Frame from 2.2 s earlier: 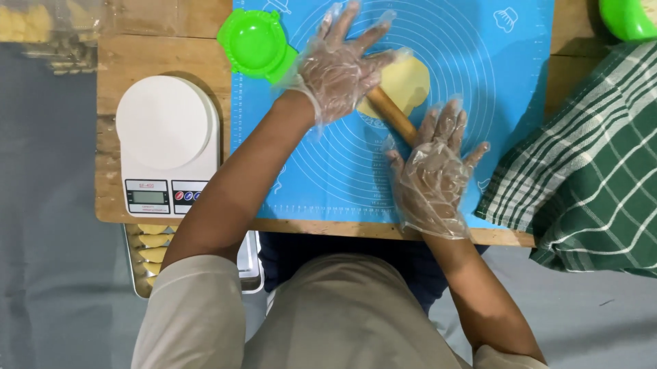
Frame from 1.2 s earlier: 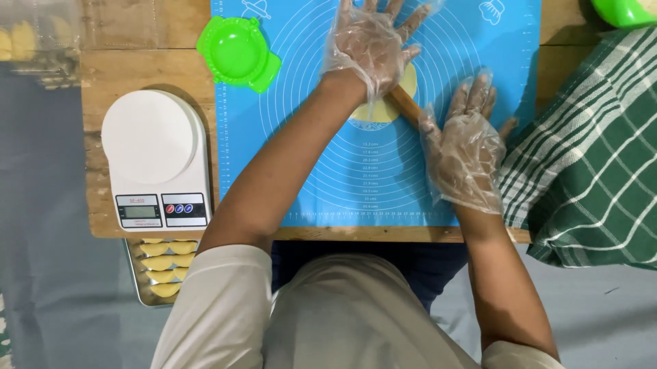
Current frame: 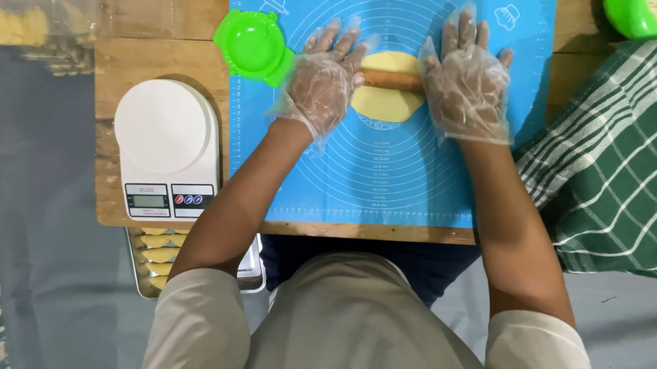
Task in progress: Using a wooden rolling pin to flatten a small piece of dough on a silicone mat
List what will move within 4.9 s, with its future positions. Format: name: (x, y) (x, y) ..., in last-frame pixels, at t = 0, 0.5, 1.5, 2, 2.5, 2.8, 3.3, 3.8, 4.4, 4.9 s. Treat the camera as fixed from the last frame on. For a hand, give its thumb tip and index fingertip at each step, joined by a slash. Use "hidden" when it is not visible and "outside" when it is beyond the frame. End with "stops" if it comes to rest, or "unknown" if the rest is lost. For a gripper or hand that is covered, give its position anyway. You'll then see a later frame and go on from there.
wooden rolling pin: (392, 80) (392, 96) (394, 115) (393, 81) (397, 99) (399, 110) (389, 119) (387, 71) (386, 99) (386, 111)
left hand: (360, 73)/(367, 40) (344, 104)/(370, 75) (356, 117)/(369, 89) (364, 77)/(367, 39) (345, 95)/(372, 67) (344, 111)/(362, 87) (346, 113)/(348, 92) (356, 49)/(353, 12) (341, 91)/(347, 59) (325, 115)/(342, 86)
right hand: (429, 55)/(451, 14) (425, 85)/(448, 40) (439, 106)/(453, 83) (438, 59)/(458, 20) (427, 107)/(455, 63) (422, 131)/(453, 88) (427, 120)/(446, 91) (431, 48)/(458, 10) (412, 118)/(440, 71) (412, 141)/(436, 93)

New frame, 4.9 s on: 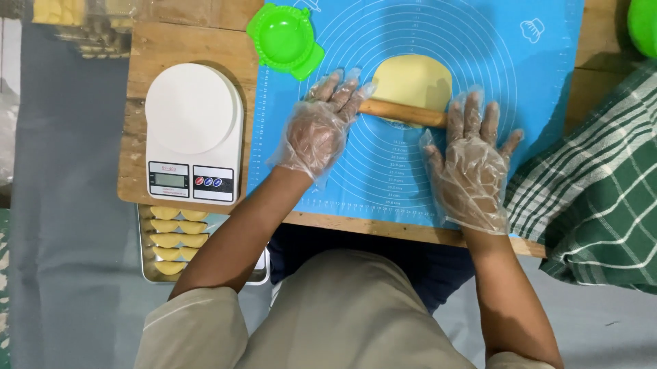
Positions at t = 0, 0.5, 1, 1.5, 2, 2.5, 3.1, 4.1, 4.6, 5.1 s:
wooden rolling pin: (406, 114) (405, 127) (404, 109) (418, 78) (413, 91) (412, 113) (409, 121) (412, 118) (422, 96) (421, 72)
left hand: (345, 114)/(364, 87) (345, 131)/(358, 112) (358, 107)/(364, 93) (407, 31)/outside (390, 59)/(402, 21) (372, 96)/(391, 67) (363, 105)/(391, 83) (367, 93)/(377, 89) (401, 73)/(397, 29) (397, 26)/outside
right hand: (429, 145)/(457, 100) (420, 171)/(449, 130) (445, 123)/(458, 95) (465, 54)/(495, 20) (451, 83)/(476, 47) (431, 131)/(464, 91) (425, 151)/(457, 110) (459, 150)/(467, 113) (463, 73)/(488, 36) (458, 28)/outside

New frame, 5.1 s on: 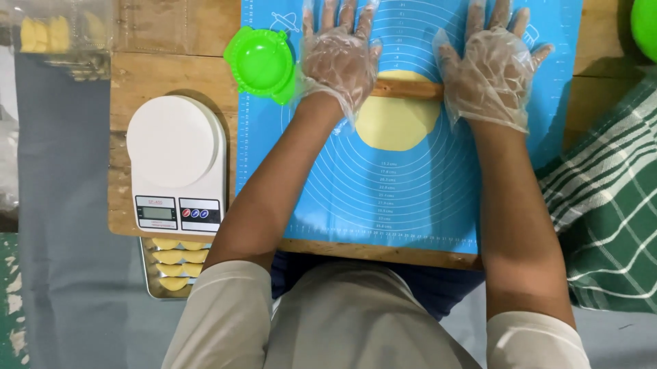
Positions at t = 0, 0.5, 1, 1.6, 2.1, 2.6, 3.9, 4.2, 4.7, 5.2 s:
wooden rolling pin: (409, 89) (409, 82) (413, 77) (420, 70) (423, 68) (407, 121) (441, 81) (438, 98) (433, 106) (423, 129)
left hand: (379, 44)/outside (388, 31)/outside (390, 11)/outside (358, 11)/(370, 9) (384, 70)/(388, 44) (379, 117)/(383, 94) (425, 17)/outside (423, 61)/(425, 6) (417, 84)/(426, 39) (385, 126)/(422, 94)
right hand: (444, 42)/outside (447, 27)/outside (459, 11)/outside (470, 4)/outside outside (445, 108)/(470, 83) (498, 7)/outside (491, 38)/(522, 4) (466, 75)/(499, 28) (448, 131)/(479, 93)

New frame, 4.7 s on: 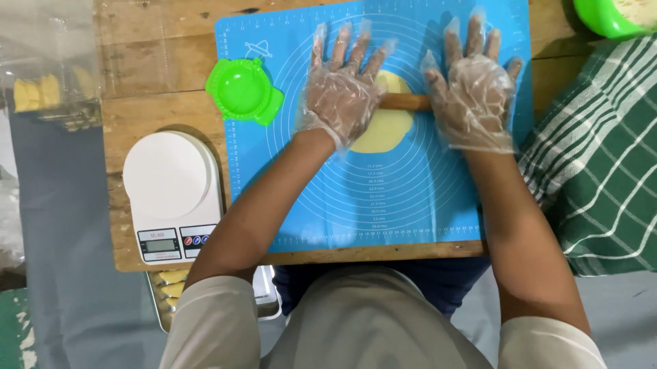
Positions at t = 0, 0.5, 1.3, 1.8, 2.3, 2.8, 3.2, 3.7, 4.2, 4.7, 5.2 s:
wooden rolling pin: (406, 101) (400, 124) (396, 156) (372, 140) (371, 102) (368, 114) (366, 127) (365, 142) (372, 152) (370, 123) (373, 87)
left hand: (387, 84)/(389, 42) (365, 127)/(394, 93) (356, 160)/(358, 137) (342, 145)/(335, 117) (341, 62)/(331, 20) (334, 82)/(332, 46) (335, 111)/(329, 71) (339, 148)/(336, 108) (335, 156)/(332, 134) (343, 116)/(325, 74) (340, 40)/(325, 2)
right hand: (430, 68)/(453, 23) (424, 123)/(447, 84) (408, 198)/(432, 154) (406, 124)/(420, 87) (402, 48)/(430, 13) (397, 74)/(427, 35) (395, 106)/(414, 64) (396, 136)/(409, 92) (399, 168)/(416, 127) (395, 107)/(412, 63) (395, 44)/(423, 7)

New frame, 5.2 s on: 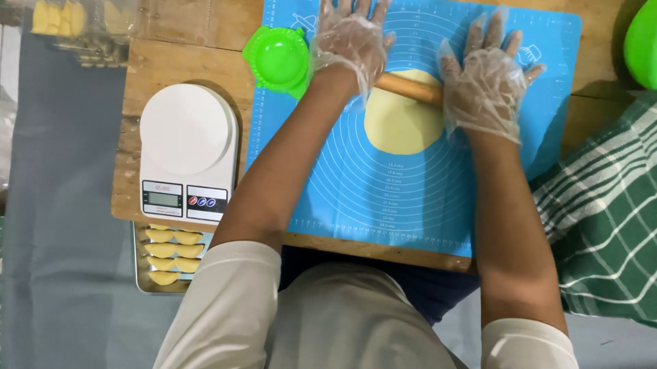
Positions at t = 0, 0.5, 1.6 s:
wooden rolling pin: (412, 88) (414, 92) (423, 145)
left hand: (391, 34)/outside (401, 45)/(386, 3) (396, 176)/(408, 135)
right hand: (446, 50)/(480, 19) (448, 45)/(475, 2) (448, 145)/(464, 105)

